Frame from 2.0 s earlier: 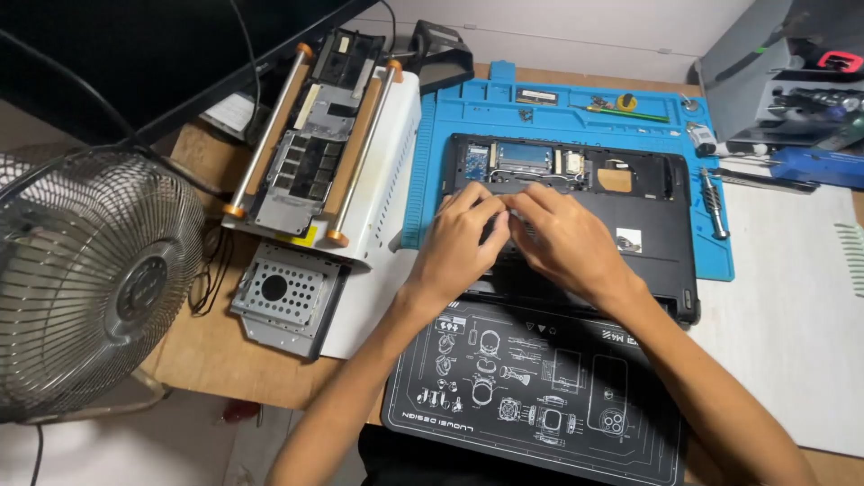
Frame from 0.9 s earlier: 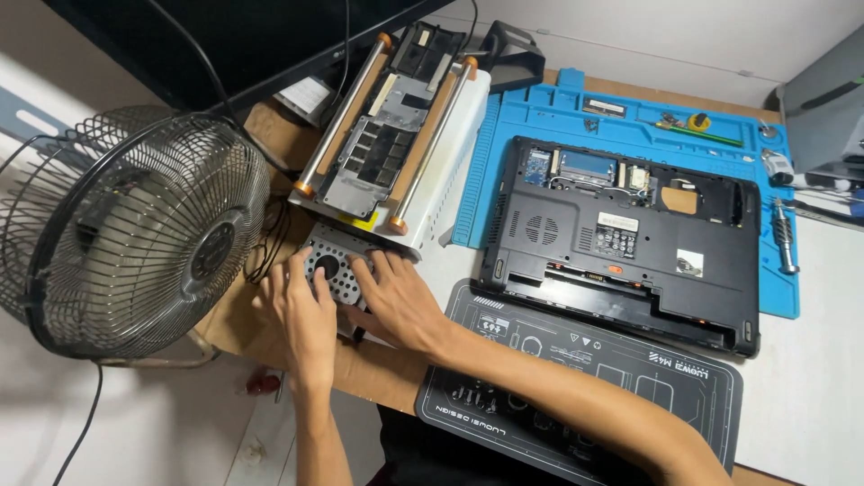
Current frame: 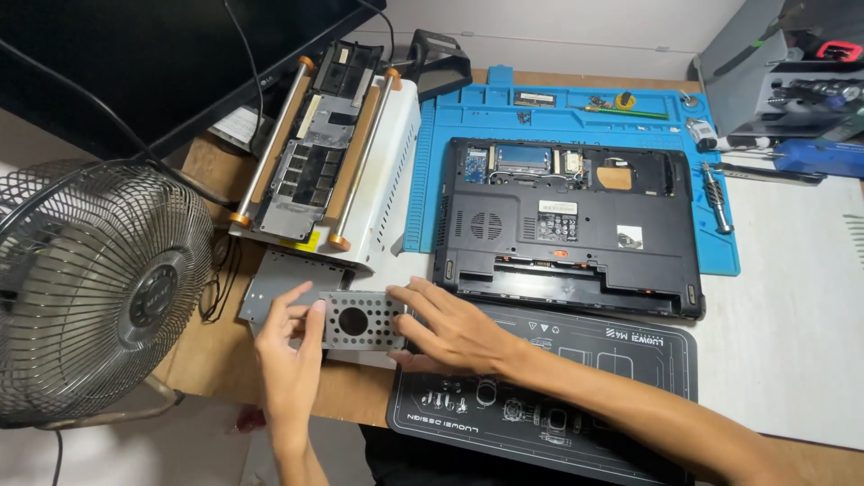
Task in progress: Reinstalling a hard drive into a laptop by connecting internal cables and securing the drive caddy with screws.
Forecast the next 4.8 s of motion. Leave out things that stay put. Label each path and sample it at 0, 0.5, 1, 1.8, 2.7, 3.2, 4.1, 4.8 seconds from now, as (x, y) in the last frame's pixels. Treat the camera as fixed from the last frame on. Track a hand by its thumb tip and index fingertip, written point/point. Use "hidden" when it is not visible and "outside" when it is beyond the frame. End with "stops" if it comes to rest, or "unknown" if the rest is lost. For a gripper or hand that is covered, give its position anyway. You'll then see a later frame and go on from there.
hard drive in perforated metal caddy: (362, 321) (472, 219) (603, 123) (622, 132) (633, 142) (642, 157) (635, 163) (634, 169)
left hand: (320, 306)/(312, 285) (439, 222)/(427, 195) (566, 125)/(558, 101) (591, 128)/(586, 105) (602, 144)/(594, 118) (613, 161)/(610, 131) (607, 165)/(602, 139) (610, 159)/(602, 144)
right hand: (385, 353)/(406, 324) (504, 257)/(513, 218) (623, 143)/(642, 88) (647, 136)/(655, 102) (668, 136)/(672, 113) (677, 145)/(678, 122) (664, 142)/(665, 133) (661, 156)/(661, 147)

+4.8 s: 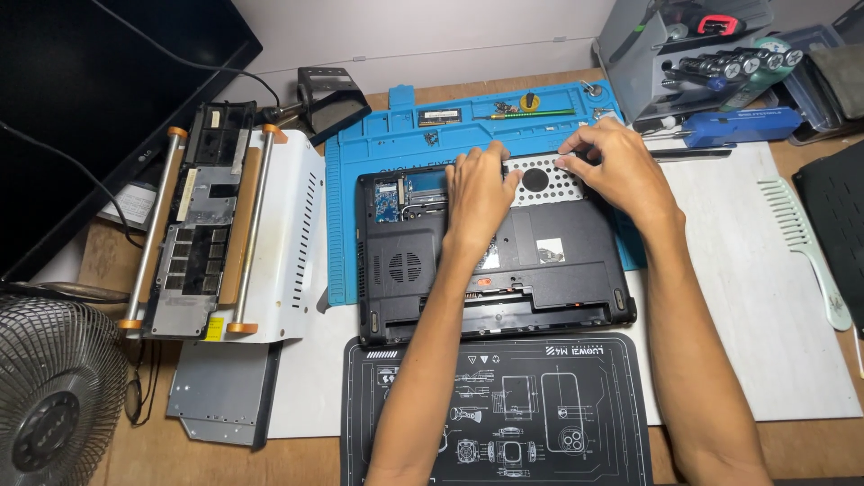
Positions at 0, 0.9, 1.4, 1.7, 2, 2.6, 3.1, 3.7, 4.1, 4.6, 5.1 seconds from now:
left hand: (518, 174)/(508, 159) (525, 178)/(502, 190) (515, 182)/(503, 171) (511, 182)/(502, 167) (511, 182)/(504, 173) (511, 182)/(503, 176) (509, 182)/(503, 174) (507, 184)/(502, 169) (505, 183)/(500, 162) stops
right hand: (566, 164)/(564, 155) (557, 169)/(563, 146) (557, 169)/(563, 147) (558, 169)/(563, 148) (587, 149)/(581, 149) (558, 163)/(563, 152) (540, 178)/(552, 156) (577, 152)/(586, 150) (572, 145)/(584, 155) (551, 159)/(574, 145) (566, 142)/(574, 145)

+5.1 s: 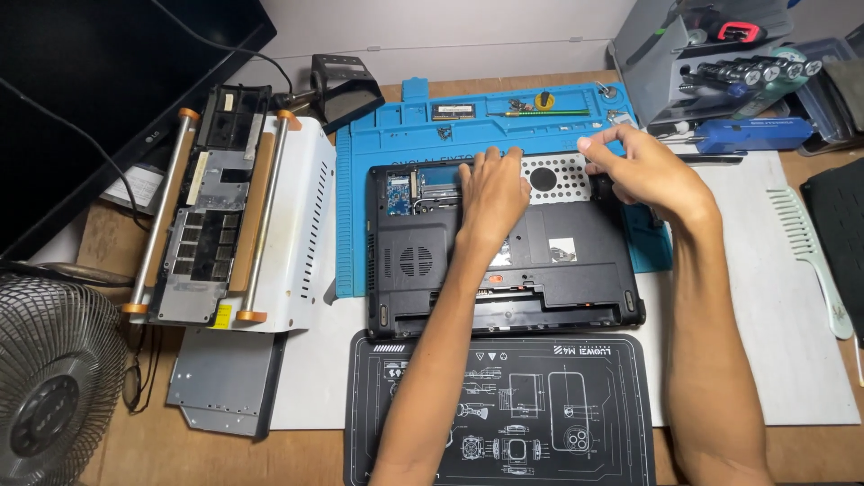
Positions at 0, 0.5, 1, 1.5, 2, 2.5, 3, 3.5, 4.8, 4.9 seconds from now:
black and silver precision screwdriver: hidden (652, 196) (649, 196) (646, 191) (619, 146) (577, 162) (575, 164) (573, 165) (578, 172) (578, 172)
left hand: (518, 183)/(515, 155) (528, 181)/(516, 183) (531, 178)/(513, 183) (533, 178)/(516, 181) (534, 176)/(517, 181) (543, 174)/(544, 159) (546, 172)/(544, 167) (546, 171)/(542, 171) stops
right hand: (586, 141)/(591, 145) (644, 126)/(638, 141) (630, 179)/(656, 171) (634, 182)/(647, 173) (611, 155)/(613, 148) (563, 175)/(564, 165) (558, 174)/(561, 170) (558, 175)/(561, 168) (566, 184)/(565, 172) (564, 184)/(565, 173)

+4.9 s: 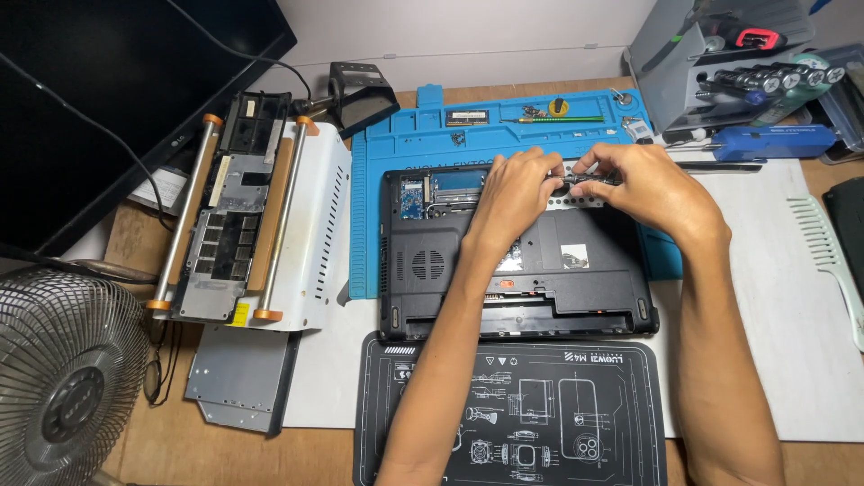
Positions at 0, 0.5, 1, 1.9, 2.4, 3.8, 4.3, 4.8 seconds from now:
black and silver precision screwdriver: (590, 178) (586, 180) (586, 176) (586, 168) (582, 167) (589, 167) (561, 168) (552, 165)
left hand: (559, 183)/(558, 180) (554, 182)/(554, 182) (555, 178)/(550, 177) (549, 172)/(552, 181) (552, 168)/(552, 173) (562, 163)/(554, 172) (523, 165)/(526, 168) (514, 169)/(516, 167)
right hand: (576, 191)/(577, 180) (573, 192)/(575, 182) (576, 187)/(576, 178) (574, 181)/(578, 182) (573, 181)/(577, 187) (572, 181)/(577, 164) (549, 182)/(555, 171) (542, 178)/(545, 168)

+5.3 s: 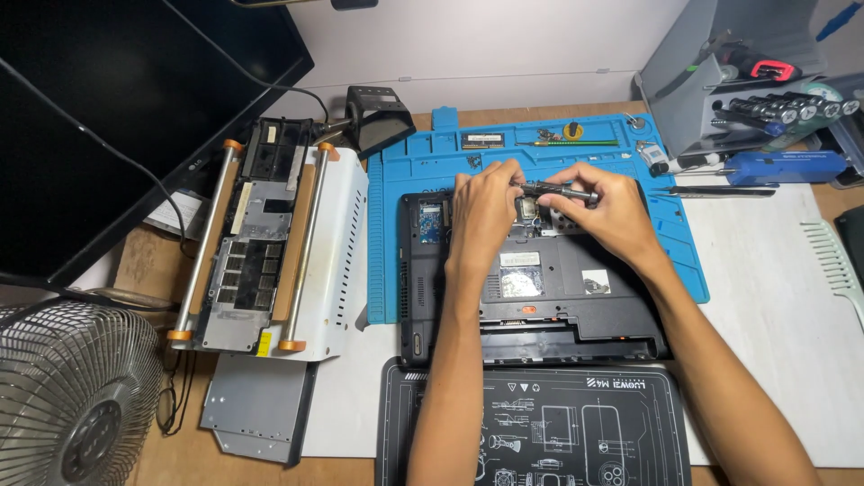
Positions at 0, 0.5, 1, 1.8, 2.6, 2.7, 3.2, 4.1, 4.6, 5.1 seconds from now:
black and silver precision screwdriver: (556, 190) (547, 145) (525, 145) (509, 147) (558, 149) (569, 138) (603, 145) (582, 146) (581, 147) (583, 140)
left hand: (520, 190)/(522, 191) (504, 181)/(498, 171) (450, 197)/(460, 180) (472, 201)/(470, 191) (518, 186)/(518, 185) (510, 175)/(517, 172) (507, 172)/(513, 162) (529, 169)/(526, 170) (527, 170)/(527, 172) (533, 170)/(532, 175)
right hand: (548, 199)/(549, 181) (540, 147)/(534, 140) (510, 158)/(509, 141) (500, 159)/(497, 145) (534, 167)/(531, 146) (546, 154)/(544, 133) (575, 156)/(575, 137) (566, 154)/(564, 136) (566, 153)/(562, 137) (572, 152)/(607, 106)

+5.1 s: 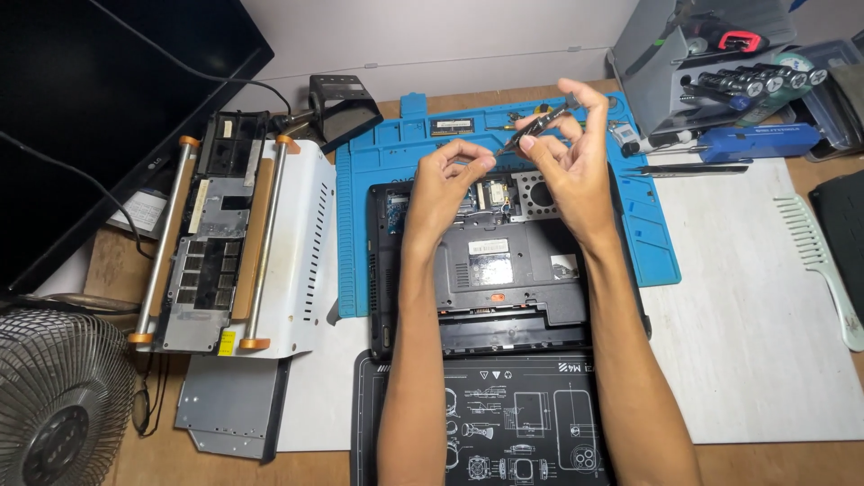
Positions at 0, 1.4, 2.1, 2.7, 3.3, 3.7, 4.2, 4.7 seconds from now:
black and silver precision screwdriver: (537, 126) (531, 134) (526, 138) stops
left hand: (493, 158)/(493, 163) (503, 166)/(511, 155) stops
right hand: (527, 138)/(559, 89) (510, 155)/(526, 125) (506, 148)/(518, 137) (506, 146)/(512, 135) (510, 146)/(516, 135) stops

